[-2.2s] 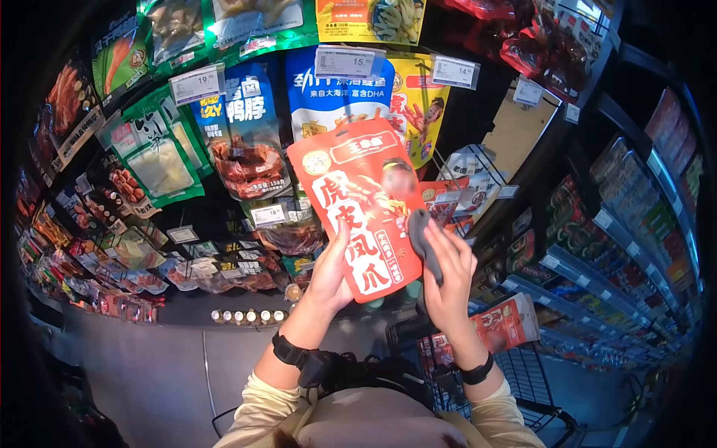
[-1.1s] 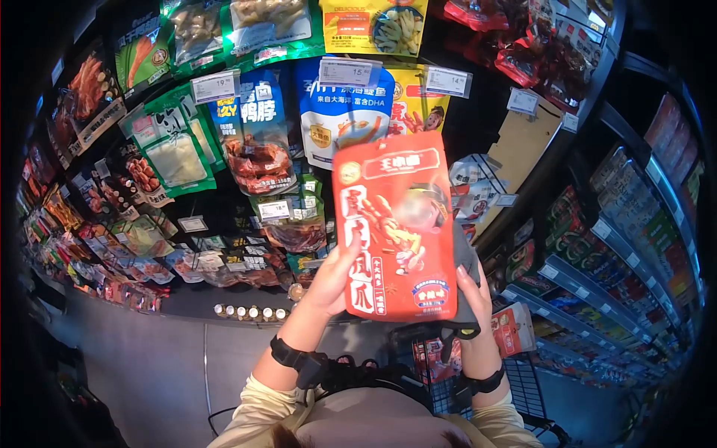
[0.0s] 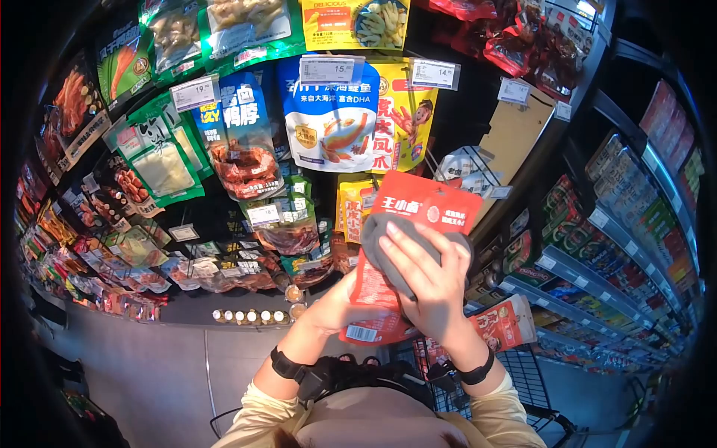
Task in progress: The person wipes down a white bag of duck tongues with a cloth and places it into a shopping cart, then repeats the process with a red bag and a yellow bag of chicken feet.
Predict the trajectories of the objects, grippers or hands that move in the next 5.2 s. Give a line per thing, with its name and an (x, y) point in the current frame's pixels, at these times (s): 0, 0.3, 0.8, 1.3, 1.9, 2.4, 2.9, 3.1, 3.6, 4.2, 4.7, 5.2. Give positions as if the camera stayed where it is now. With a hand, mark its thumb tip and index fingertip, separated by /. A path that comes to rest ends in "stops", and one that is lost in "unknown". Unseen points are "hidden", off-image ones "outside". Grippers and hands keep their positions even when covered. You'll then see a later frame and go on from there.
red chicken feet bag: (401, 258) (404, 268) (397, 256) (368, 225) (337, 213) (363, 225) (356, 215) (361, 216) (362, 204) (490, 287) (476, 344) (451, 348)
gray cloth: (401, 246) (418, 212) (410, 224) (385, 262) (420, 259) (435, 273) (434, 274) (431, 276) (454, 266) (495, 325) (484, 373) (461, 378)
left hand: (387, 316)/(393, 262) (386, 326)/(397, 277) (372, 314)/(383, 266) (358, 282)/(358, 235) (331, 246)/(335, 216) (339, 240)/(347, 220) (343, 240)/(347, 215) (350, 241)/(350, 213) (374, 252)/(360, 216) (459, 331)/(477, 292) (448, 325)/(462, 304) (435, 323)/(446, 306)
right hand: (409, 280)/(390, 241) (426, 250)/(416, 204) (416, 263)/(400, 216) (383, 290)/(366, 257) (415, 295)/(414, 258) (416, 287)/(412, 262) (409, 291)/(406, 263) (410, 293)/(415, 254) (450, 270)/(456, 253) (488, 313)/(488, 309) (489, 356)/(488, 354) (466, 361)/(472, 367)

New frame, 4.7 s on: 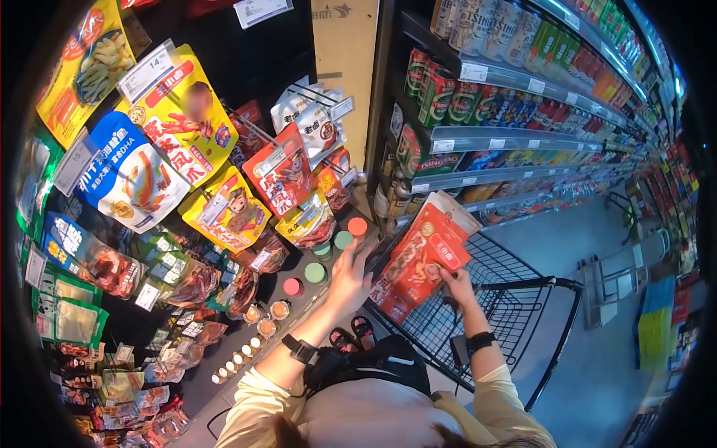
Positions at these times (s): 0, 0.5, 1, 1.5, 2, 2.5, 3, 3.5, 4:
red chicken feet bag: (418, 269) (403, 279) (418, 257) (409, 269) (399, 280) (407, 263) (401, 278) (357, 314) (357, 314)
gray cloth: (447, 289) (432, 300) (443, 282) (435, 289) (428, 305) (428, 285) (445, 280) (274, 155) (218, 119)
left hand: (368, 275)/(367, 248) (354, 281)/(353, 259) (356, 278)/(356, 257) (353, 281)/(352, 260) (350, 282)/(349, 261) (350, 283)/(349, 263) (329, 275)/(325, 253) (211, 210)/(198, 193) (163, 168)/(137, 152)
right hand: (440, 270)/(439, 268) (426, 282)/(436, 283) (437, 265)/(440, 263) (432, 272)/(440, 273) (418, 284)/(425, 286) (424, 270)/(430, 277) (439, 267)/(452, 269) (268, 140)/(261, 112) (208, 105)/(215, 98)

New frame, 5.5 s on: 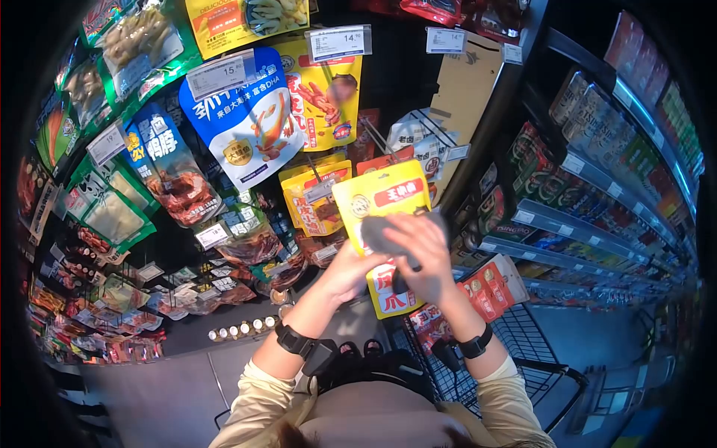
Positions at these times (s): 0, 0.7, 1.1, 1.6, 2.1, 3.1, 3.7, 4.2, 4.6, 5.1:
gray cloth: (394, 235) (384, 249) (392, 243) (442, 246) (367, 230) (363, 224) (347, 235) (348, 242) (343, 259) (415, 284)
yellow chicken feet bag: (388, 235) (375, 231) (367, 233) (376, 242) (336, 268) (349, 273) (333, 264) (327, 252) (323, 238) (355, 204)
left hand: (389, 253)/(390, 228) (364, 240)/(364, 220) (361, 247)/(364, 228) (345, 243)/(356, 226) (333, 291)/(352, 285) (360, 324)/(366, 303) (326, 295)/(344, 290) (324, 226)/(351, 218) (317, 215)/(343, 207) (323, 207)/(341, 194)
right hand: (398, 257)/(390, 230) (374, 282)/(374, 245) (382, 270)/(395, 234) (436, 246)/(421, 230) (381, 259)/(367, 220) (374, 261)/(360, 218) (367, 272)/(349, 228) (357, 264)/(347, 230) (359, 288)/(340, 251) (382, 281)/(404, 242)

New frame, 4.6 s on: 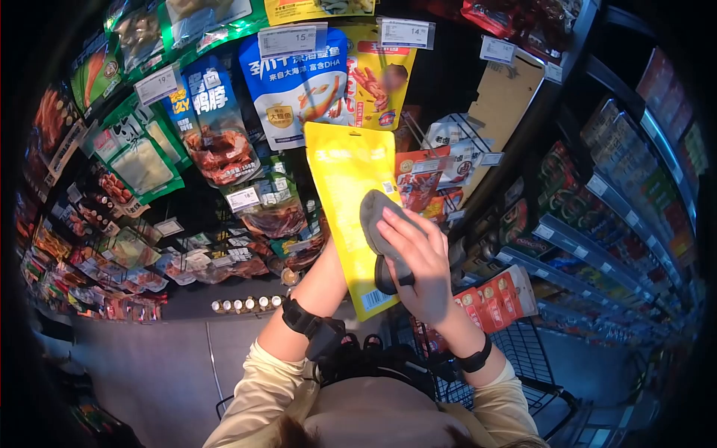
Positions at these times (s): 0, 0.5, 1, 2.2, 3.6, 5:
gray cloth: (383, 232) (444, 270) (412, 271) (423, 234) (450, 347) (469, 332)
yellow chicken feet bag: (358, 215) (399, 184) (383, 181) (394, 201) (461, 321) (477, 310)
left hand: (358, 191)/(385, 187) (368, 181)/(386, 173) (375, 187)/(381, 172) (389, 207)/(394, 195) (452, 330)/(453, 326) (462, 324)/(457, 308)
right hand: (392, 264)/(383, 222) (413, 262)/(439, 228) (420, 257)/(417, 238) (419, 267)/(412, 228) (459, 337)/(459, 335) (478, 326)/(476, 324)

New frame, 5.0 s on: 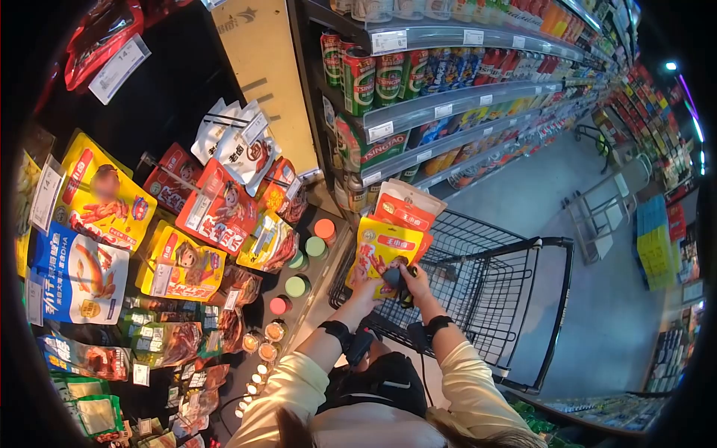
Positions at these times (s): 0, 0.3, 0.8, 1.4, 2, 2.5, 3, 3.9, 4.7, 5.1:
gray cloth: (398, 277) (396, 283) (393, 289) (287, 231) (126, 200) (135, 196) (148, 244) (162, 345) (160, 335) (169, 361)
yellow chicken feet bag: (384, 255) (381, 266) (382, 274) (318, 359) stops
yellow chicken feet bag: (103, 198) (103, 198) (103, 198) (103, 198) (99, 199) (113, 203) (109, 250) (215, 312) (200, 342) (181, 352)
left hand: (382, 280)/(367, 267) (376, 284)/(368, 278) (374, 283)/(364, 270) (238, 233)/(243, 228) (95, 254)/(94, 239) (107, 244)/(104, 247) (111, 309)/(106, 276) (242, 354)/(212, 317) (231, 388)/(204, 351) (209, 393)/(181, 360)
right hand: (400, 265)/(399, 263) (399, 271)/(399, 268) (388, 281)/(402, 268) (288, 208)/(287, 195) (111, 186)/(123, 173) (111, 172)/(120, 179) (112, 214)/(127, 212) (187, 370)/(137, 359) (181, 355)/(136, 318) (209, 381)/(152, 365)

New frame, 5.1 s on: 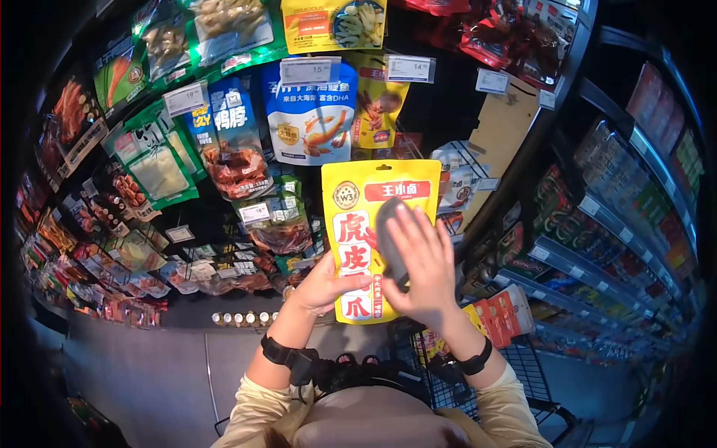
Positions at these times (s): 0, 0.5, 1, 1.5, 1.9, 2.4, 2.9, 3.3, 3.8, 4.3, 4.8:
gray cloth: (395, 235) (400, 240) (391, 259) (413, 230) (405, 232) (388, 246) (388, 269) (394, 266) (416, 264) (443, 265) (444, 273)
yellow chicken feet bag: (381, 241) (374, 236) (366, 224) (371, 221) (361, 214) (367, 205) (363, 193) (353, 181) (336, 182) (372, 200) (364, 205)
left hand: (370, 280)/(371, 244) (362, 279)/(365, 240) (361, 265)/(359, 223) (363, 265)/(367, 225) (356, 256)/(357, 217) (339, 207)/(359, 195) (329, 196)/(362, 189) (314, 188)/(347, 176) (301, 187)/(332, 173) (325, 194)/(349, 187) (393, 239)/(380, 202)
right hand: (391, 273)/(389, 223) (403, 276)/(394, 230) (387, 294)/(361, 254) (410, 260)/(412, 219) (413, 258)/(410, 219) (379, 276)/(365, 239) (380, 292)/(360, 263) (387, 290)/(367, 263) (412, 279)/(408, 247) (412, 264)/(413, 254) (390, 284)/(389, 268)

